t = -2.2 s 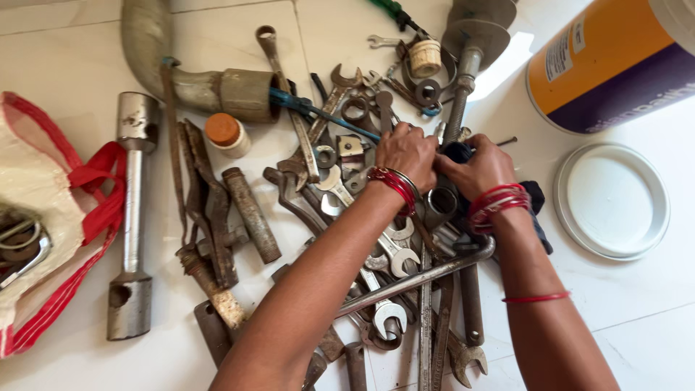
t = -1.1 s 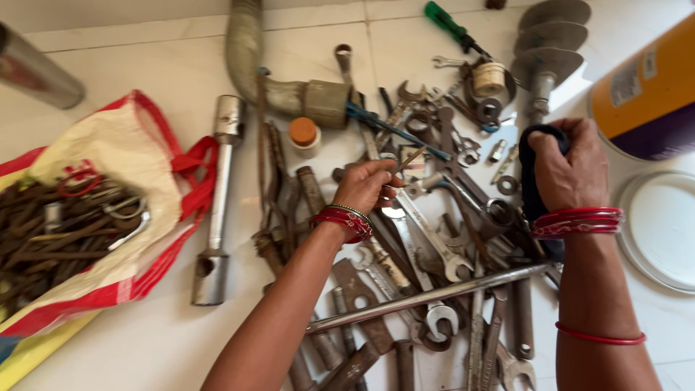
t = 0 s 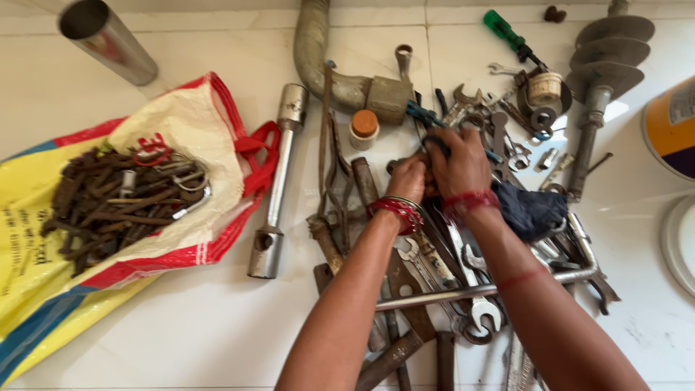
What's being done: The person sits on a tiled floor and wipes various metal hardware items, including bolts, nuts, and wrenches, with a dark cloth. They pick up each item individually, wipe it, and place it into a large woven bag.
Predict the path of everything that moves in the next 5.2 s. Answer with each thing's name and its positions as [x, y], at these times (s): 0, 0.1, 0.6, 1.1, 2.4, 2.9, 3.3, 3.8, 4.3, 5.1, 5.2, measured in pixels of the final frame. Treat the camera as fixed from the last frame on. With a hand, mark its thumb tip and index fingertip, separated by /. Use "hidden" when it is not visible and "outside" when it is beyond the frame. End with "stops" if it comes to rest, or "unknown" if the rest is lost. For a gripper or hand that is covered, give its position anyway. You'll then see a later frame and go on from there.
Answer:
dark cloth: [519, 206] [523, 200] [520, 197] [485, 181] [495, 187] [501, 189] [492, 186] [496, 188] [488, 185] [498, 185] [494, 185]
thin rusty bolt: [424, 155] [432, 158] [434, 153] [426, 152] hidden hidden [433, 157] [435, 157] [430, 161] [434, 167] [442, 167]
left hand: [422, 164]/[438, 156] [423, 163]/[441, 159] [426, 162]/[440, 154] [422, 152]/[435, 153] [414, 146]/[424, 168] [426, 146]/[432, 173] [418, 148]/[429, 177] [420, 148]/[432, 179] [418, 154]/[431, 176] [421, 160]/[433, 184] [432, 166]/[432, 177]
right hand: [431, 145]/[434, 133] [442, 123]/[448, 114] [442, 128]/[455, 142] [446, 129]/[441, 138] [440, 131]/[432, 145] [446, 138]/[437, 160] [458, 136]/[444, 149] [461, 139]/[454, 150] [454, 144]/[451, 145] [459, 143]/[456, 153] [469, 141]/[461, 158]

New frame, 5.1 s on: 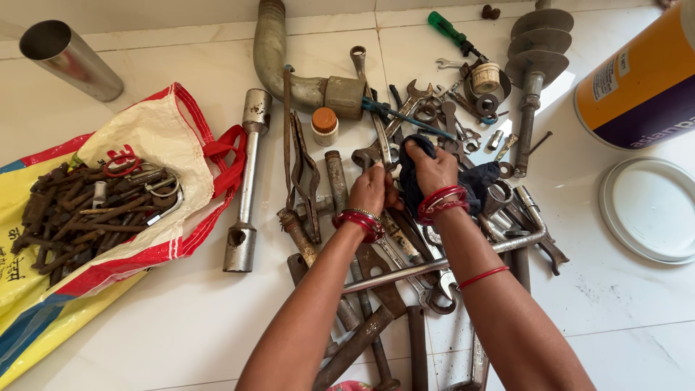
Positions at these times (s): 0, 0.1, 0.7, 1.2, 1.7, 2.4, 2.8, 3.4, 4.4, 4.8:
dark cloth: [451, 177] [448, 178] [393, 184] [388, 179] [373, 177] [361, 90] [329, 141] [149, 173] [344, 110] [542, 156]
thin rusty bolt: [391, 166] [399, 165] [376, 154] [353, 142] [339, 119] [343, 106] [219, 41] hidden hidden hidden
left hand: [378, 161]/[392, 183] [388, 166]/[391, 176] [366, 138]/[375, 157] [330, 121]/[342, 163] [350, 126]/[350, 134] [342, 115]/[339, 120] [218, 66]/[208, 53] [21, 70]/[47, 54] [89, 216]/[94, 205] [317, 116]/[322, 107]
right hand: [411, 143]/[411, 152] [420, 140]/[416, 156] [382, 148]/[378, 144] [394, 119]/[388, 133] [364, 133]/[359, 151] [343, 85]/[357, 84] [239, 58]/[212, 31] outside/[31, 22] [276, 40]/[309, 58] [516, 93]/[517, 90]

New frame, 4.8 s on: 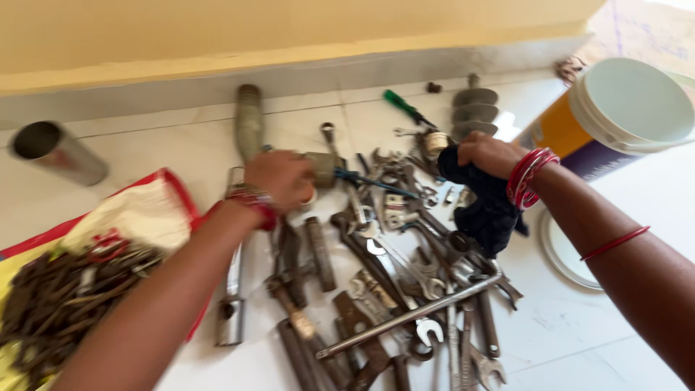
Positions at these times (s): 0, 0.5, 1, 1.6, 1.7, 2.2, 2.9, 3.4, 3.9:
dark cloth: [484, 204] [506, 219] [492, 209] [453, 193] [453, 194] [450, 185] [360, 126] [335, 138] [338, 147]
brass-coloured anchor bolt: [452, 195] [452, 195] [425, 191] [394, 187] [391, 188] [390, 195] [339, 141] [326, 149] [329, 154]
left hand: [303, 185]/[306, 176] [435, 200]/[433, 195] [442, 178]/[450, 170] [392, 183]/[391, 178] [384, 186]/[386, 181] [385, 192]/[385, 199] [325, 114]/[348, 134] [310, 126]/[332, 148] [315, 129]/[339, 150]
right hand: [459, 156]/[460, 152] [486, 185]/[493, 183] [468, 166]/[468, 161] [427, 159]/[434, 154] [421, 155]/[426, 151] [431, 128]/[422, 149] [348, 119]/[347, 109] [337, 136]/[334, 128] [338, 144]/[335, 137]

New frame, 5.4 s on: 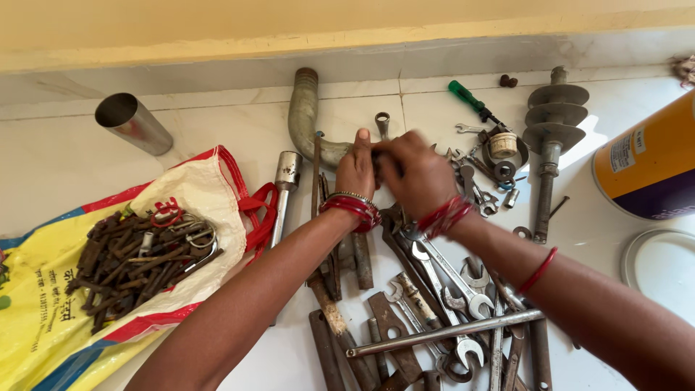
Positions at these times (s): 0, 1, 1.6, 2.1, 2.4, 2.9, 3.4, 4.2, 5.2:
dark cloth: [380, 161] [418, 197] [395, 150] [412, 179] [348, 202] [290, 236] [357, 202] [613, 266] [585, 251]
brass-coloured anchor bolt: hidden [396, 147] [380, 156] [366, 161] [256, 174] hidden hidden hidden hidden
long dark rusty nail: [558, 206] [558, 206] [558, 206] [558, 206] [558, 206] [558, 206] [558, 206] [558, 206] [511, 184]
left hand: [361, 128]/[389, 147] [393, 157]/[394, 157] [362, 130]/[371, 173] [349, 152]/[369, 171] [248, 172]/[248, 175] [144, 240]/[145, 226] [335, 181]/[337, 164] [505, 200]/[501, 198] [524, 186]/[514, 190]
right hand: [385, 153]/[382, 143] [411, 127]/[412, 145] [389, 143]/[391, 136] [406, 140]/[407, 135] [305, 186]/[310, 174] [199, 256]/[199, 225] [373, 137]/[350, 134] [602, 228]/[590, 211] [554, 197]/[555, 204]

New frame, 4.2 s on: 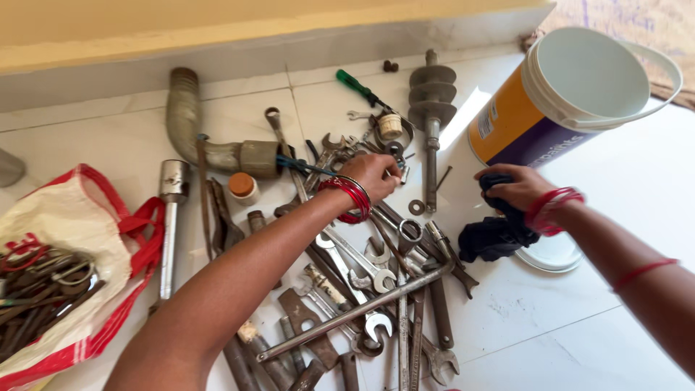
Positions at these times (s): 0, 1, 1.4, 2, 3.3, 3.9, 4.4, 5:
dark cloth: [497, 226] [475, 217] [424, 197] [368, 155] [337, 158] [331, 161] [350, 177] [348, 182]
long dark rusty nail: [443, 178] [404, 165] [376, 151] [332, 129] [306, 152] [290, 153] hidden hidden
left hand: [398, 181]/[396, 179] [417, 165]/[412, 169] [381, 144]/[383, 151] [338, 133]/[344, 141] [298, 147]/[316, 172] [290, 148]/[305, 159] [240, 148]/[292, 153] [266, 151]/[280, 141]
right hand: [485, 193]/[476, 179] [445, 171]/[448, 177] [387, 153]/[394, 150] [349, 128]/[359, 116] [324, 151]/[324, 141] [317, 142]/[319, 137] [278, 185]/[272, 172] [269, 176]/[265, 163]

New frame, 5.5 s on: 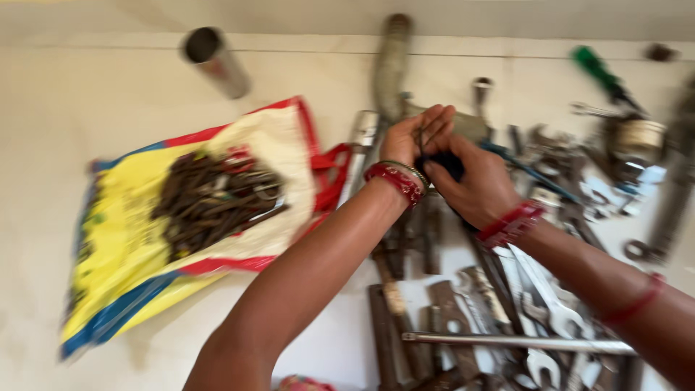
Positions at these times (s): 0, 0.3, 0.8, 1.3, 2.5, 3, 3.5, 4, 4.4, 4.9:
dark cloth: [445, 168] [435, 181] [553, 202] [688, 241] [623, 195] [578, 190] [570, 204] [514, 204] [474, 213] [564, 224]
small shiny steel socket: [631, 205] [631, 205] [631, 205] [631, 205] [572, 163] [567, 149] [561, 131] [490, 134] hidden hidden
left hand: [420, 112]/[440, 107] [339, 132]/[342, 136] [362, 146]/[365, 144] [494, 183]/[512, 188] [565, 149]/[580, 169] [555, 132]/[560, 128] [549, 126]/[540, 105] [475, 134]/[507, 102] [265, 176]/[264, 166] [421, 176]/[432, 170]
right hand: [428, 166]/[432, 148] [413, 175]/[414, 162] [538, 146]/[538, 136] [658, 180]/[663, 170] [620, 134]/[622, 134] [568, 148]/[565, 141] [566, 132]/[557, 133] [494, 139]/[486, 152] [412, 168]/[414, 175] [527, 161]/[528, 167]

